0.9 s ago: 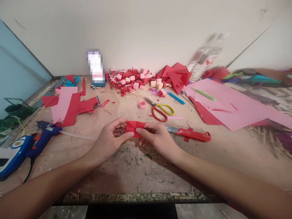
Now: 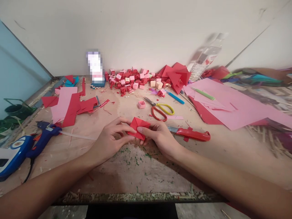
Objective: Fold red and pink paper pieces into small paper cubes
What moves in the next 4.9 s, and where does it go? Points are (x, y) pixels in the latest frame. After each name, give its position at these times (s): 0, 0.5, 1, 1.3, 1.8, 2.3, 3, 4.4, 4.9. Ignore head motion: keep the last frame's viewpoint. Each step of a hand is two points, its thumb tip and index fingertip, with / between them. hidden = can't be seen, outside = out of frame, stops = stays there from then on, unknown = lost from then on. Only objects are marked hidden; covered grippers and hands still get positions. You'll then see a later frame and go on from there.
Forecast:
small folded red paper: (139, 128) (138, 129) (131, 119) (134, 120) (134, 122) (135, 124) (135, 131) (136, 136) (138, 133)
left hand: (134, 135)/(137, 134) (135, 135)/(137, 134) (129, 126)/(129, 126) (130, 127)/(129, 126) (128, 128)/(127, 129) (130, 128)/(129, 125) (131, 131)/(133, 131) (132, 133)/(133, 140) (135, 137)/(133, 145)
right hand: (136, 128)/(135, 133) (135, 129)/(136, 137) (137, 130)/(140, 123) (137, 127)/(138, 127) (137, 128)/(138, 128) (137, 129)/(149, 126) (130, 136)/(131, 136) (132, 133)/(133, 139) (134, 128)/(137, 138)

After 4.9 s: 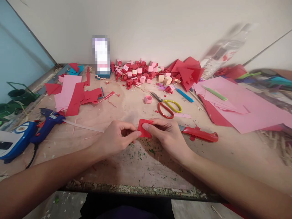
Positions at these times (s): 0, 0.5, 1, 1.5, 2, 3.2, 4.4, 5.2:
small folded red paper: (145, 128) (145, 124) (140, 125) (139, 131) (141, 124) (138, 127) stops
left hand: (141, 132)/(139, 140) (140, 130)/(138, 138) (134, 126)/(134, 122) (137, 126)/(136, 121) (135, 122)/(132, 121) (135, 123)/(136, 120) (137, 123)/(140, 128) (135, 120)/(135, 129)
right hand: (142, 123)/(143, 133) (144, 120)/(145, 129) (141, 123)/(141, 130) (140, 127)/(141, 134) (142, 121)/(142, 125) (140, 123)/(138, 124) (139, 125)/(138, 129) (138, 125)/(139, 129)

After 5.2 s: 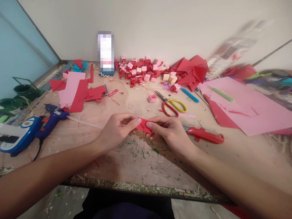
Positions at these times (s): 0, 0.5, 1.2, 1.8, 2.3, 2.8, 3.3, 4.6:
right hand: (143, 124)/(144, 127) (145, 121)/(145, 129) (150, 117)/(148, 129) (150, 119)/(145, 123) (151, 118)/(150, 128) (149, 118)/(149, 129) (144, 124)/(144, 133) (145, 122)/(146, 129)

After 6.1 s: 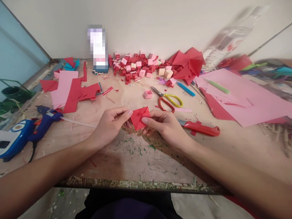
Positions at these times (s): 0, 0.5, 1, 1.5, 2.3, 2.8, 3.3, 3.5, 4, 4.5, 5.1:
small folded red paper: (140, 118) (141, 119) (137, 124) (140, 127) (141, 120) (140, 119) (142, 118) (142, 118) stops
left hand: (133, 111)/(133, 122) (136, 113)/(135, 118) (139, 120)/(139, 124) (138, 122)/(137, 128) (139, 120)/(139, 125) (138, 119)/(138, 124) (135, 118)/(134, 108) (138, 124)/(141, 113) (139, 124)/(141, 125) (141, 127)/(143, 125) (140, 126)/(143, 124)
right hand: (139, 119)/(140, 123) (139, 119)/(139, 124) (138, 123)/(138, 129) (140, 127)/(138, 132) (142, 119)/(142, 123) (142, 119)/(141, 123) (143, 118)/(141, 123) (144, 116)/(142, 122) stops

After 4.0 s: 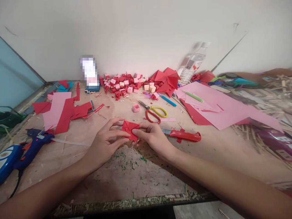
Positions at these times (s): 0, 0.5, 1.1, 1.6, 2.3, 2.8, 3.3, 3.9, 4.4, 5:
small folded red paper: (130, 131) (131, 129) (131, 130) (130, 132) (125, 126) (124, 125) (127, 125) (126, 124) (126, 126) (127, 129)
left hand: (127, 137)/(129, 138) (129, 140)/(131, 138) (128, 139)/(131, 137) (128, 139)/(131, 138) (125, 133)/(127, 130) (125, 132)/(127, 129) (125, 132)/(127, 128) (125, 130)/(124, 132) (124, 131)/(120, 131) (125, 132)/(127, 130)
right hand: (130, 130)/(130, 134) (131, 129)/(131, 134) (130, 130)/(131, 134) (130, 131)/(132, 138) (134, 122)/(130, 118) (129, 131)/(128, 130) (130, 131)/(128, 125) (130, 129)/(129, 130) (129, 130)/(129, 131) (126, 132)/(131, 130)

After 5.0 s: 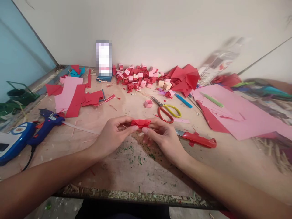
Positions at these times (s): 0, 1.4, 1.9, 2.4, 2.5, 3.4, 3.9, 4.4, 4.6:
left hand: (138, 127)/(140, 125) (140, 128)/(136, 127) (139, 127)/(134, 121) (139, 126)/(138, 133) (139, 127)/(137, 133) (137, 126)/(135, 134) (140, 132)/(139, 138) (139, 130)/(133, 139) (140, 130)/(137, 137)
right hand: (141, 127)/(144, 126) (144, 124)/(142, 130) (143, 126)/(142, 132) (140, 129)/(139, 132) (140, 128)/(140, 134) (140, 130)/(138, 134) (139, 132)/(136, 136) (139, 132)/(136, 137) (139, 131)/(138, 139)

